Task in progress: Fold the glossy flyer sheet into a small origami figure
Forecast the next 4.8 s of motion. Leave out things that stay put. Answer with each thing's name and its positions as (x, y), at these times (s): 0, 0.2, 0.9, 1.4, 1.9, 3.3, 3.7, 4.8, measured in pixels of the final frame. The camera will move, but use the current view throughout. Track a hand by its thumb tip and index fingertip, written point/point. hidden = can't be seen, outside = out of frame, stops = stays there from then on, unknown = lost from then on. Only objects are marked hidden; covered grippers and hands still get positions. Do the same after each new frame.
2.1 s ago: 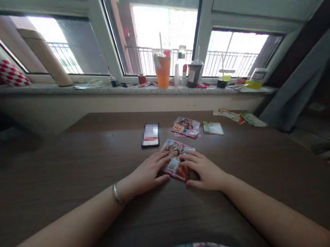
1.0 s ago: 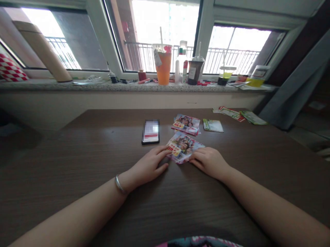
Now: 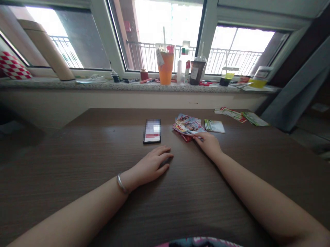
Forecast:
glossy flyer sheet: (188, 128) (186, 133) (178, 157) (181, 163) (181, 167) (181, 163) (180, 162) (180, 159)
left hand: (168, 166)/(174, 157) (167, 164)/(172, 149) (169, 165)/(174, 153) (171, 169)/(180, 160) (172, 173)/(181, 164) (175, 171)/(180, 162) (174, 171)/(180, 160) (172, 169)/(178, 157)
right hand: (194, 137)/(193, 136) (196, 141)/(193, 139) (193, 169)/(188, 169) (197, 161)/(194, 164) (193, 159)/(190, 162) (190, 161)/(184, 155) (188, 160)/(183, 157) (188, 164)/(187, 160)

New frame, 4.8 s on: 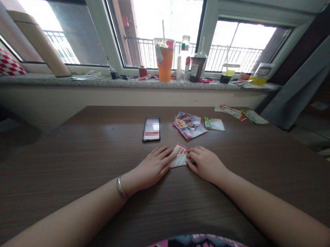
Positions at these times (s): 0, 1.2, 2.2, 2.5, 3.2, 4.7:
left hand: (171, 166)/(178, 154) (171, 162)/(177, 157) (172, 172)/(174, 170) (170, 170)/(179, 166) (170, 167)/(181, 159) (171, 168)/(178, 164)
right hand: (187, 162)/(187, 158) (186, 167)/(179, 166) (202, 154)/(198, 157) (205, 154)/(200, 158) (194, 158)/(188, 155) (189, 166)/(180, 163)

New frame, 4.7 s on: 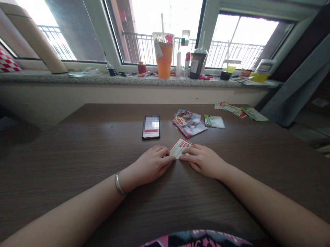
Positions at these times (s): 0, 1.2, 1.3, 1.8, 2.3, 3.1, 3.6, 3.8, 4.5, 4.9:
left hand: (170, 164)/(177, 160) (171, 167)/(177, 162) (171, 167)/(177, 162) (169, 169)/(176, 163) (166, 167)/(171, 165) (161, 166)/(164, 168) (162, 166)/(166, 167) (161, 166)/(166, 166) (166, 169)/(166, 170) (165, 172)/(165, 175)
right hand: (188, 162)/(179, 159) (191, 160)/(184, 160) (192, 159)/(185, 160) (199, 157)/(192, 160) (205, 155)/(198, 160) (209, 154)/(205, 159) (212, 154)/(207, 159) (214, 153)/(211, 158) (191, 158)/(186, 152) (192, 157)/(187, 153)

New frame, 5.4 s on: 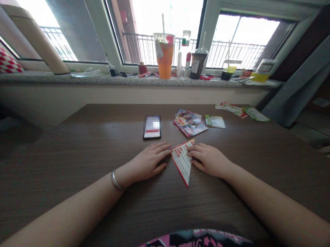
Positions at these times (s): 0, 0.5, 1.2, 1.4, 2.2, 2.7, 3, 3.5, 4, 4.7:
glossy flyer sheet: (184, 158) (184, 162) (178, 158) (176, 158) (179, 157) (182, 156) (184, 154) (183, 155) (181, 157) (180, 164)
left hand: (166, 165)/(175, 151) (169, 165)/(178, 155) (169, 166)/(171, 158) (167, 166)/(169, 158) (168, 168)/(173, 143) (166, 166)/(169, 143) (166, 168)/(176, 156) (168, 171)/(171, 163) (171, 172)/(172, 159) (171, 184)/(174, 167)
right hand: (192, 161)/(187, 156) (192, 171)/(184, 158) (189, 179)/(186, 164) (189, 176)/(187, 166) (195, 165)/(195, 163) (199, 157)/(200, 159) (200, 154)/(202, 157) (198, 156)/(202, 160) (195, 159)/(201, 162) (193, 174)/(182, 165)

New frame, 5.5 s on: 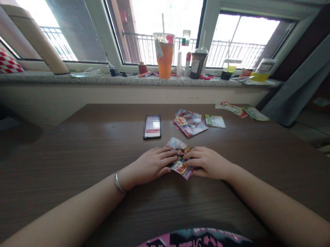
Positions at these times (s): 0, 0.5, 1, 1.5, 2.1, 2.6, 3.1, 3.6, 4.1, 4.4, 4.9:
glossy flyer sheet: (179, 158) (180, 156) (181, 160) (184, 163) (186, 166) (187, 166) (186, 166) (186, 164) (186, 165) stops
left hand: (171, 171)/(180, 158) (171, 168)/(181, 159) (171, 173)/(179, 161) (169, 176)/(181, 164) (170, 177)/(180, 166) (177, 180)/(185, 165) (178, 180)/(186, 166) (180, 179)/(185, 166) (181, 175)/(186, 164) stops
right hand: (190, 174)/(182, 167) (192, 171)/(185, 168) (198, 170)/(184, 166) (201, 163)/(197, 165) (198, 158)/(196, 158) (196, 158)/(192, 155) (196, 155)/(191, 156) (194, 152)/(187, 153) (193, 152)/(184, 153) stops

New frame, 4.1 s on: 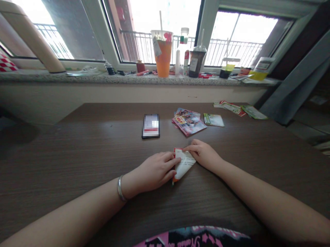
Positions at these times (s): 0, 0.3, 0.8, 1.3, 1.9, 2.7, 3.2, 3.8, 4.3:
glossy flyer sheet: (183, 163) (183, 164) (183, 165) (183, 163) (183, 164) (181, 162) (182, 161) (176, 154) (177, 152)
left hand: (177, 172)/(183, 162) (178, 172)/(184, 162) (178, 173)/(184, 160) (178, 170)/(184, 160) (179, 172)/(185, 162) (180, 184)/(184, 160) (178, 181)/(185, 162) (163, 166)/(176, 158) (167, 166)/(178, 157)
right hand: (190, 150)/(182, 151) (188, 151)/(181, 153) (188, 151)/(181, 152) (188, 150)/(181, 151) (185, 154)/(177, 150) (187, 153)/(183, 151) (191, 162)/(187, 154) (182, 162)/(180, 155) (184, 161)/(179, 160)

